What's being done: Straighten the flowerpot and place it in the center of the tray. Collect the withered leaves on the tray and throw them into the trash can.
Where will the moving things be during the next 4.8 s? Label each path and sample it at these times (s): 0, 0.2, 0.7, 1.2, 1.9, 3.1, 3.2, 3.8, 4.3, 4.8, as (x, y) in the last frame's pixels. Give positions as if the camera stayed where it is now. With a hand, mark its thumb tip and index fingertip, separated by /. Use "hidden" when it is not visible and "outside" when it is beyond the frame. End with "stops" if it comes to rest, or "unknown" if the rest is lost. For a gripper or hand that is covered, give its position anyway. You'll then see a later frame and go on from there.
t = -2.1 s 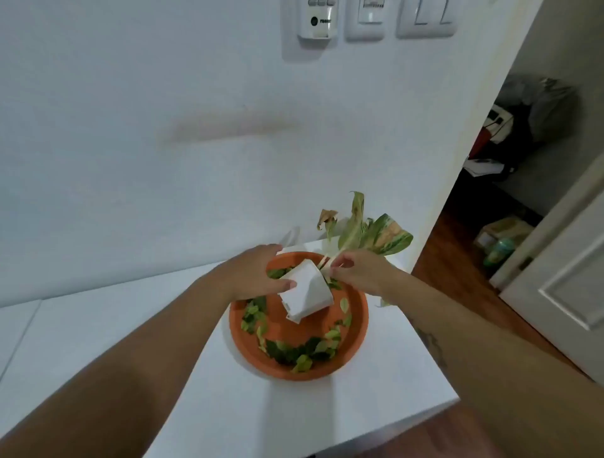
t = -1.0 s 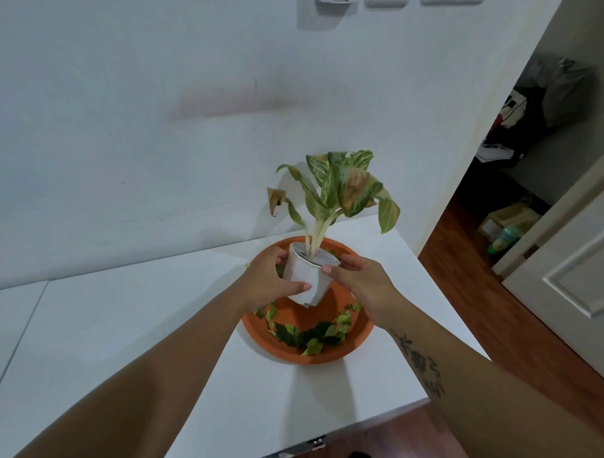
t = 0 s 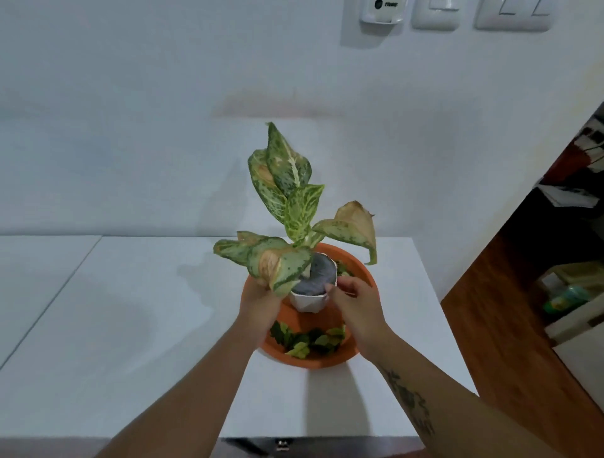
large bunch of withered leaves: (308, 340) (308, 340) (308, 340) (308, 343) (316, 334) (310, 328) (311, 317) (320, 312) (318, 305) (326, 302)
left hand: (294, 274)/(290, 270) (282, 274)/(282, 280) (282, 277)/(289, 275) (283, 302)/(284, 283) (311, 353)/(292, 310) (293, 330)/(299, 322) (291, 325)/(296, 319) (296, 317)/(299, 309) (318, 322)/(324, 312) (341, 317)/(345, 317)
right hand: (329, 282)/(329, 281) (334, 271)/(332, 270) (327, 275)/(326, 272) (336, 289)/(327, 277) (327, 352)/(321, 310) (328, 333)/(321, 333) (330, 326)/(325, 327) (335, 321)/(331, 321) (354, 316)/(358, 319) (366, 303)/(366, 304)

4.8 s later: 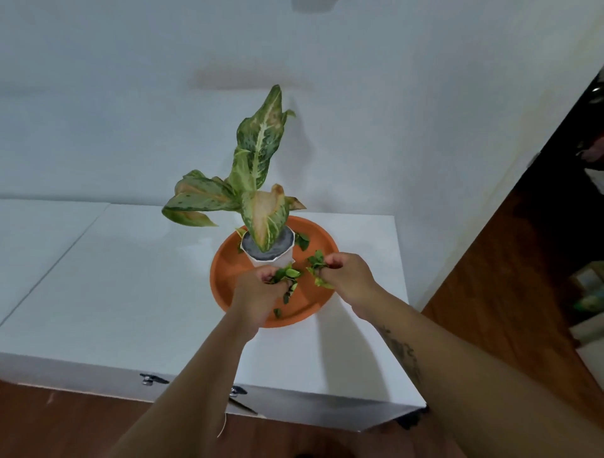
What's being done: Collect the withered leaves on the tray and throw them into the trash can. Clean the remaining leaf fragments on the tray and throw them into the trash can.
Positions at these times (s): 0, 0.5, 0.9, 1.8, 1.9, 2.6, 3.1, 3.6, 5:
large bunch of withered leaves: (302, 274) (382, 271) (423, 275) (410, 357) (404, 362) (396, 362) (396, 362) (396, 362) hidden
left hand: (289, 282)/(291, 282) (373, 269)/(377, 271) (441, 269)/(444, 267) (423, 341)/(428, 343) (418, 349)/(419, 349) (425, 338)/(428, 340) (454, 290)/(451, 289) (338, 296)/(329, 286) (263, 293)/(266, 294)
right hand: (319, 272)/(318, 273) (403, 270)/(405, 272) (468, 268)/(466, 271) (437, 346)/(441, 346) (430, 351)/(436, 351) (450, 329)/(448, 328) (466, 284)/(458, 285) (396, 305)/(400, 290) (283, 306)/(285, 310)

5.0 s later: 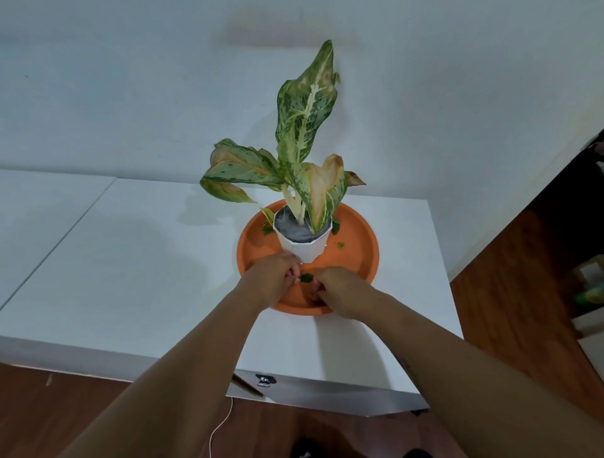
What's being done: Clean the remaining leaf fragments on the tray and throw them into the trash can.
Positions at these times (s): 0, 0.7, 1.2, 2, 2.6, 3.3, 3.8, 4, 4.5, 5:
round orange tray: (308, 256) (308, 256) (308, 256) (308, 256) (308, 256) (307, 257) (312, 264) (308, 265) stops
dark green leaf fragment: (306, 278) (314, 273) (309, 266) (297, 276) (344, 256) stops
left hand: (294, 278)/(299, 279) (304, 281)/(310, 276) (294, 274)/(296, 275) (284, 281)/(288, 282) (310, 261)/(315, 260) (243, 269)/(231, 256) (242, 257)/(237, 240) (244, 244)/(235, 231) (240, 247)/(245, 235) (237, 272)/(228, 246)
right hand: (317, 293)/(318, 297) (349, 239)/(342, 245) (331, 260)/(327, 266) (333, 255)/(330, 263) (351, 242)/(347, 245) (308, 283)/(303, 276) (299, 336)/(287, 303) (283, 327)/(275, 286) (295, 349)/(280, 306) (286, 330)/(272, 298)

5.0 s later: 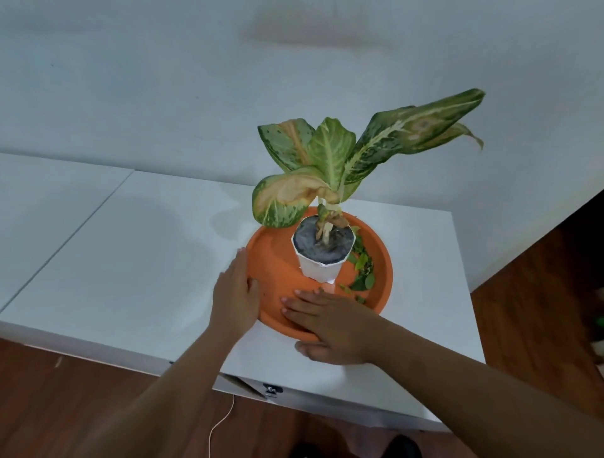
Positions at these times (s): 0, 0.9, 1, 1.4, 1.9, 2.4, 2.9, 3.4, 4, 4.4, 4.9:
leafy plant in white pot: (323, 248) (325, 242) (323, 240) (309, 236) (306, 227) stops
round orange tray: (318, 274) (313, 263) (313, 263) (313, 263) (307, 259) (304, 254) stops
small bunch of leaf scraps: (361, 266) (361, 266) (361, 266) (361, 266) (361, 266) (346, 258) (324, 282) (315, 282) (313, 277) (320, 264) (404, 263)
left hand: (250, 276)/(242, 248) (329, 263)/(320, 215) (325, 263)/(309, 214) (322, 255)/(287, 217) (250, 266)/(230, 243) (244, 236)/(238, 219) (239, 253)/(236, 233) (312, 295)/(301, 260) (304, 280)/(307, 279) (314, 268)/(316, 267) (388, 265)/(387, 267)
right hand: (297, 342)/(284, 306) (340, 299)/(344, 265) (339, 299)/(344, 266) (332, 299)/(339, 268) (295, 313)/(292, 281) (317, 308)/(308, 279) (314, 279)/(330, 257) (327, 301)/(319, 262) (330, 272)/(328, 278) (337, 259)/(336, 264) (414, 258)/(415, 261)

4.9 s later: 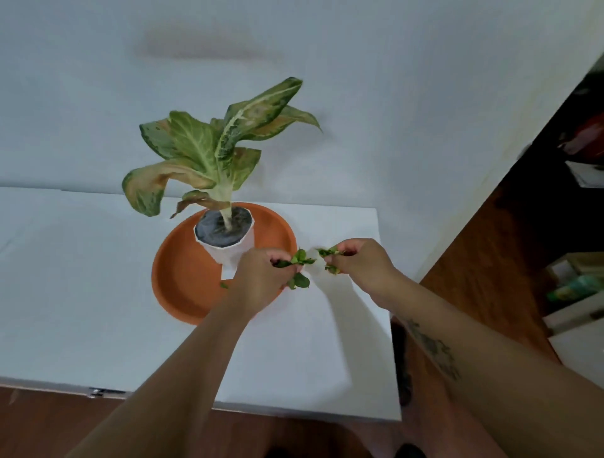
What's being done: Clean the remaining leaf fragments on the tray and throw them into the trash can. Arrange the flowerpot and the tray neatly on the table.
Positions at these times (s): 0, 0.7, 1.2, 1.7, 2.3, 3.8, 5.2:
small bunch of leaf scraps: (310, 264) (445, 291) (410, 335) (397, 347) hidden hidden hidden
small green leaf: (225, 285) (225, 285) (225, 285) (225, 285) (225, 285) (246, 293) (258, 278)
left hand: (300, 267)/(299, 270) (433, 288)/(437, 298) (402, 337)/(401, 340) (390, 342)/(380, 332) (423, 330)/(432, 330) (222, 301)/(224, 276) (235, 282)/(237, 285)
right hand: (327, 259)/(331, 261) (466, 295)/(468, 299) (425, 334)/(424, 336) (407, 339)/(403, 332) (462, 319)/(457, 318) (244, 297)/(236, 277) (260, 270)/(256, 277)

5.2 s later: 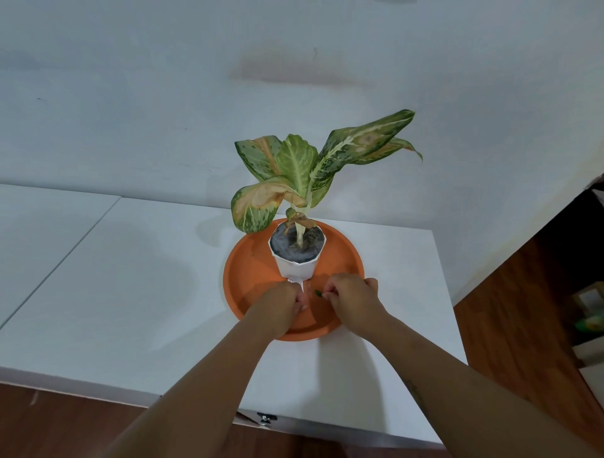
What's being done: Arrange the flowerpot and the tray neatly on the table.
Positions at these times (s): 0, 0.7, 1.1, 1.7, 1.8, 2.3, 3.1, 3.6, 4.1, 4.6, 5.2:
small green leaf: (319, 294) (425, 281) (527, 307) hidden hidden hidden hidden hidden hidden hidden hidden
left hand: (302, 298)/(303, 300) (412, 282)/(411, 287) (507, 304)/(509, 308) (440, 349)/(442, 357) (430, 354)/(435, 360) (455, 339)/(458, 346) (409, 321)/(395, 298) (438, 316)/(418, 296) (325, 315)/(315, 298) (262, 315)/(250, 283) (276, 332)/(252, 279)
right hand: (328, 287)/(325, 294) (439, 281)/(435, 288) (534, 308)/(543, 313) (466, 359)/(470, 366) (456, 360)/(457, 369) (476, 342)/(472, 348) (464, 314)/(431, 300) (516, 338)/(495, 322) (388, 298)/(377, 284) (302, 287)/(324, 248) (288, 275)/(315, 231)

